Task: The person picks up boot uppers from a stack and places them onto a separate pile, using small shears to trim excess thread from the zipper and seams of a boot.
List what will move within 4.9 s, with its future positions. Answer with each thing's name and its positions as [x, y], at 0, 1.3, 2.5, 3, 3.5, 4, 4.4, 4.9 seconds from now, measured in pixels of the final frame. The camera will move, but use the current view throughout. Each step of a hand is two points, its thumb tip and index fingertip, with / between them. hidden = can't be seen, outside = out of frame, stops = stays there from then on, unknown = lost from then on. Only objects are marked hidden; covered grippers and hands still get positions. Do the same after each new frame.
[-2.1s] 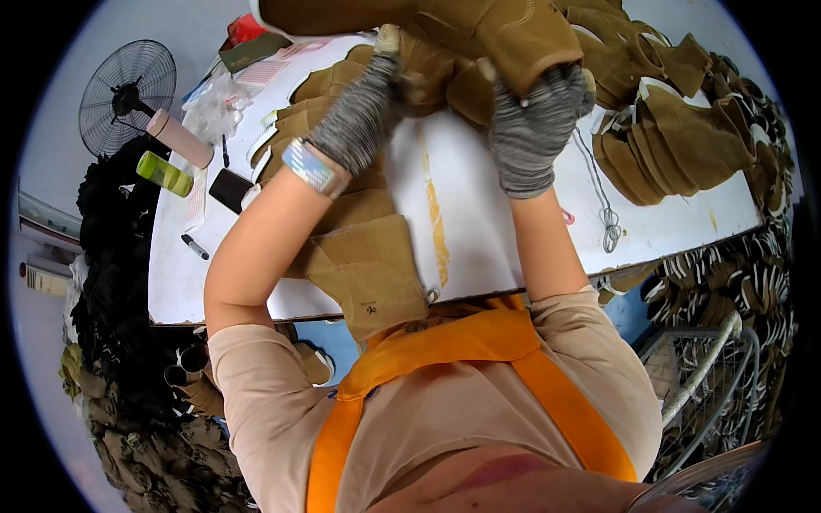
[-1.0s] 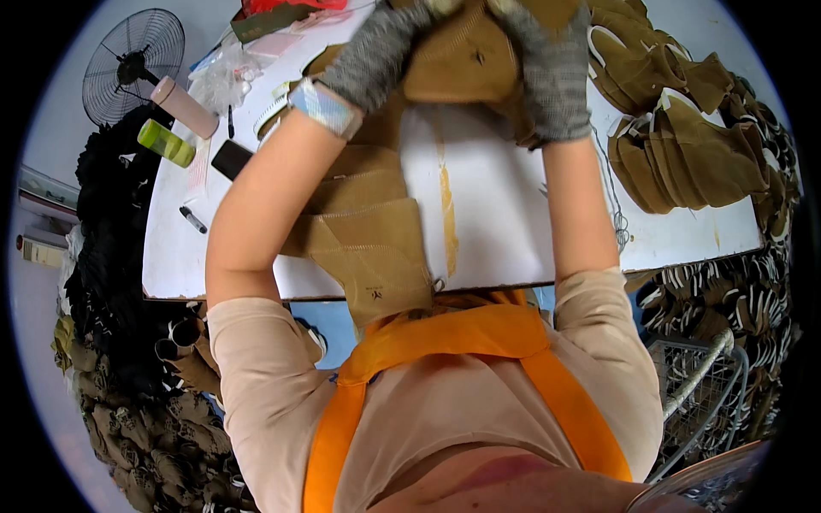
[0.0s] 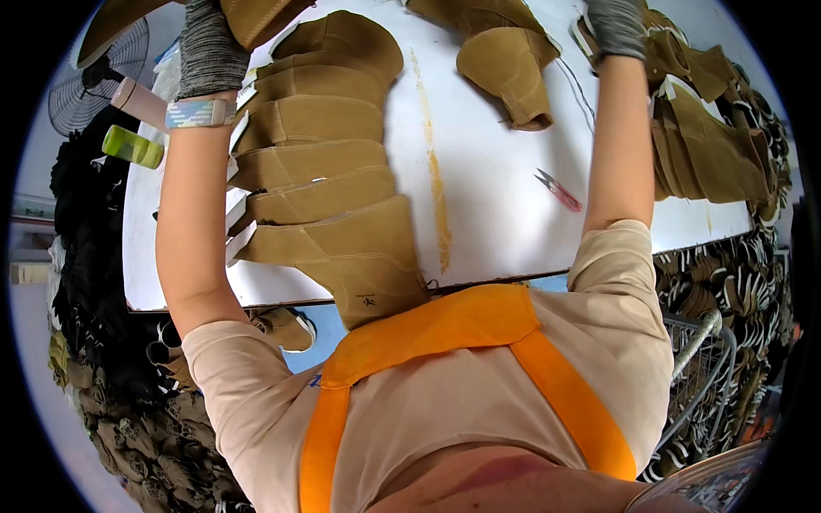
tan suede boot upper: [244, 15] outside [338, 23] [330, 31] [335, 26] [363, 16] stops
tan suede boot upper: [593, 32] [612, 97] stops
tan suede boot upper: [504, 67] [504, 67] [504, 67] [504, 67] [504, 67] [504, 67] [513, 68] [550, 75]
left hand: outside [321, 27]/[314, 25] [329, 13]/[318, 24] [315, 21]/[306, 30] [339, 35]/[311, 23] [293, 34]/[331, 19] [424, 62]/[424, 25] [488, 17]/[503, 48]
right hand: outside outside [370, 22]/[365, 23] [374, 27]/[372, 46] [342, 45]/[368, 32] [535, 126]/[533, 124] [535, 115]/[529, 122] [605, 112]/[592, 107]

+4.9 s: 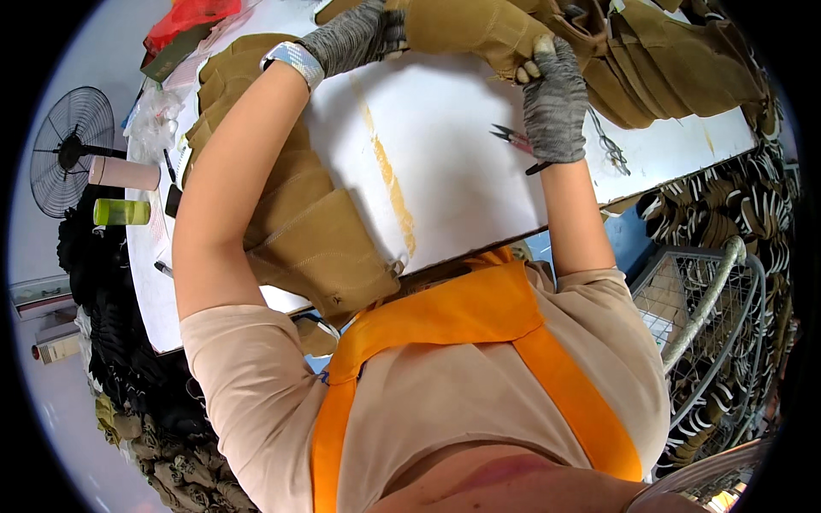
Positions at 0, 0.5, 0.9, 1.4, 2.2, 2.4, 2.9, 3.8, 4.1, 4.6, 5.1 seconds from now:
tan suede boot upper: [575, 26] [575, 26] [575, 26] [575, 26] [575, 26] [575, 26] [533, 22] outside outside outside outside
tan suede boot upper: [472, 26] [490, 63] [466, 24] [408, 35] [434, 32] [429, 21] [438, 32] [419, 17] [377, 47] [397, 57] [361, 72]
left hand: outside/[419, 15] outside/[446, 27] [430, 37]/[429, 4] [399, 67]/[406, 42] [380, 79]/[374, 80] [400, 68]/[387, 64] [465, 121]/[450, 28] outside outside [374, 20]/[384, 36] [323, 53]/[333, 50]
right hand: [540, 45]/[527, 45] [551, 79]/[553, 55] [575, 43]/[597, 7] [517, 15]/outside [468, 69]/[494, 47] [442, 84]/[458, 56] [553, 23]/[573, 9] [638, 12]/[636, 9] outside [613, 14]/[605, 1] [646, 31]/[666, 34]

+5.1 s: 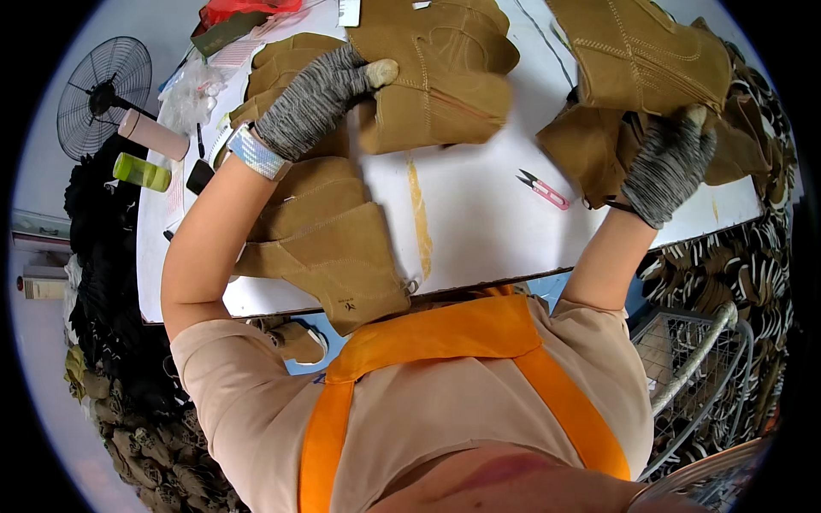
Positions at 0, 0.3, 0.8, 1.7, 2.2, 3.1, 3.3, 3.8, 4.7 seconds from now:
tan suede boot upper: [635, 54] [609, 49] [527, 31] [389, 70] [396, 50] [495, 48] [502, 34] [470, 37] outside
tan suede boot upper: [423, 96] [451, 108] [424, 126] stops
left hand: [393, 69]/[398, 68] [416, 111]/[410, 115] [457, 34]/[442, 5] [380, 3]/outside outside [483, 128]/[482, 76] [485, 123]/[483, 86] outside [400, 10]/[414, 23]
right hand: [674, 104]/[691, 107] [635, 105]/[659, 90] [583, 79]/[603, 65] [388, 174]/[350, 167] [438, 125]/[447, 94] [552, 76]/[490, 56] [570, 82]/[504, 56] [534, 78]/[493, 55] [444, 10]/[473, 23]

